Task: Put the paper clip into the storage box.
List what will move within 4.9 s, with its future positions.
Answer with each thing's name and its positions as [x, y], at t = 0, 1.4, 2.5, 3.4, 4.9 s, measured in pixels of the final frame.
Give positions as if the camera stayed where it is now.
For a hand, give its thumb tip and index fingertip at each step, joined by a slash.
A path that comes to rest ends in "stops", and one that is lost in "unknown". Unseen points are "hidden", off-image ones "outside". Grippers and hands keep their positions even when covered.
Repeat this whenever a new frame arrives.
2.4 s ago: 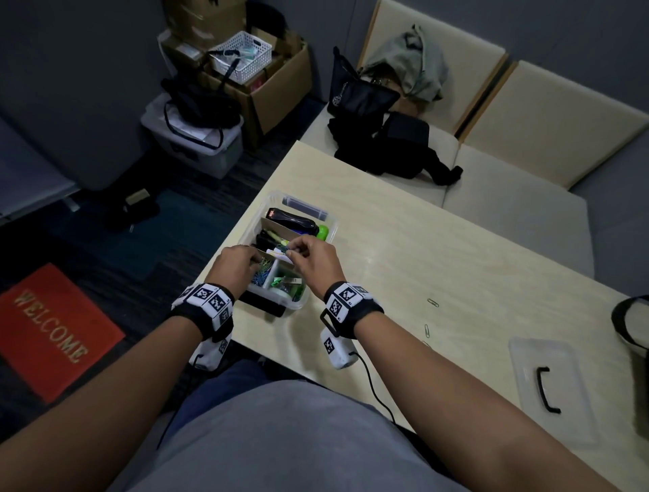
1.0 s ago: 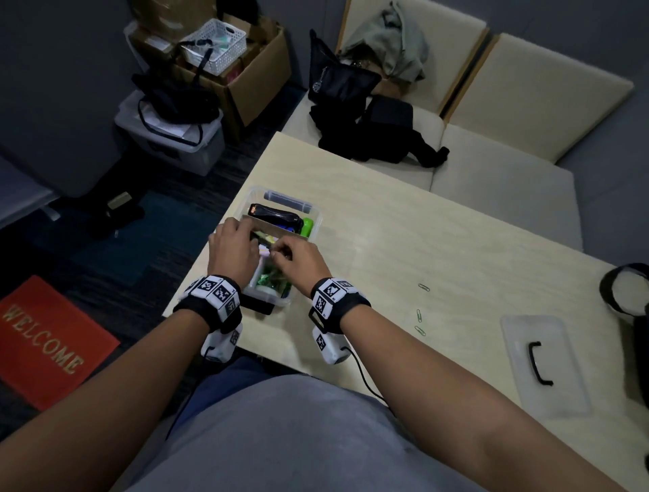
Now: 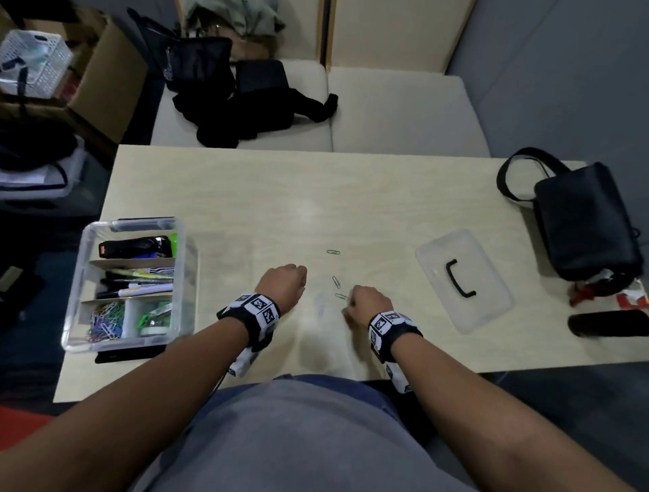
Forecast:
small paper clip: [333, 252] [333, 252] [333, 252] [334, 257] [236, 254]
small paper clip: [337, 282] [337, 282] [337, 282] [334, 281] [251, 250]
left hand: [299, 282]/[299, 283] [319, 297]/[319, 296] [330, 277]/[329, 274] [325, 255]/[324, 252] [224, 260]/[226, 265]
right hand: [346, 308]/[352, 302] [349, 296]/[344, 293] [347, 285]/[347, 284] [344, 291]/[343, 281] [258, 257]/[254, 254]

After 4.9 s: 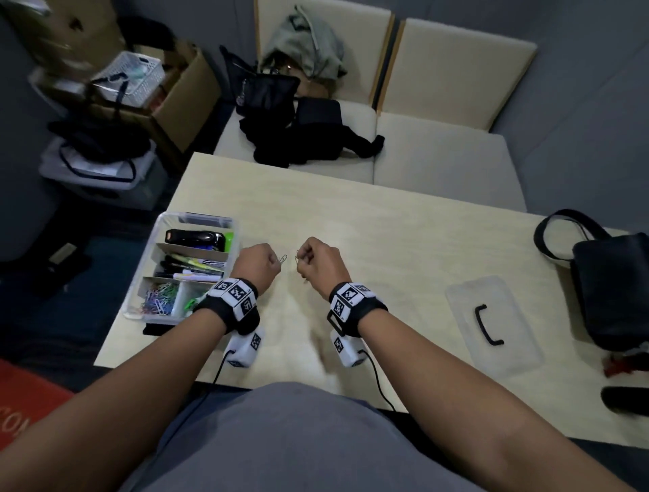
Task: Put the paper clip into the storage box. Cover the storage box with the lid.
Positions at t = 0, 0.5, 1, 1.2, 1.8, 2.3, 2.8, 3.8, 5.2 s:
clear plastic storage box: [186, 272] [186, 272] [186, 272] [186, 272] [186, 272] [186, 272] [201, 273] [302, 286] [350, 303]
left hand: [272, 262]/[272, 267] [165, 277]/[168, 284] [150, 290]/[145, 292] [149, 285]/[147, 286] [132, 266]/[139, 250] [145, 266]/[146, 246] [156, 247]/[164, 226] [298, 238]/[314, 233] [390, 260]/[394, 260]
right hand: [303, 265]/[300, 261] [233, 269]/[229, 265] [194, 275]/[189, 271] [182, 277]/[174, 273] [159, 289]/[155, 287] [162, 284]/[162, 281] [232, 267]/[235, 253] [348, 266]/[359, 268] [452, 325]/[477, 316]

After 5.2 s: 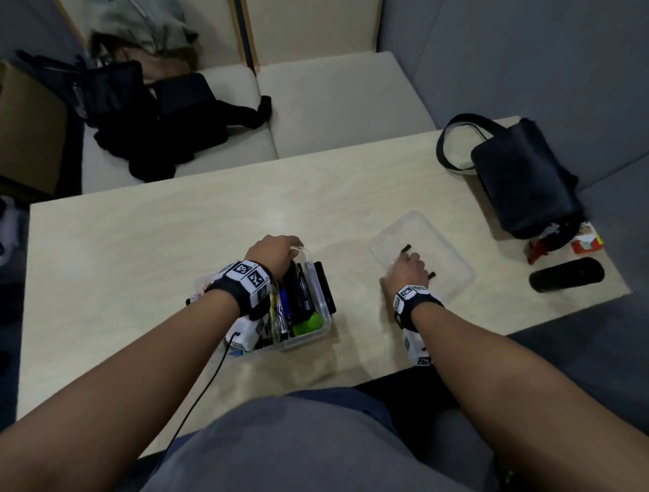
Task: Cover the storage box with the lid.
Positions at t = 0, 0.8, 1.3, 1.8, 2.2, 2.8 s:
clear lid with black handle: [422, 259] [379, 239] [252, 273] [243, 324] [245, 326] [258, 314]
left hand: [292, 248]/[299, 244] [286, 241]/[286, 234] [178, 244]/[184, 240] [193, 303]/[185, 284] [202, 307]/[183, 304] [225, 304]/[187, 307]
right hand: [384, 280]/[404, 260] [351, 258]/[369, 236] [257, 318]/[252, 275] [259, 363]/[242, 328] [264, 297]/[267, 276] [293, 278]/[320, 269]

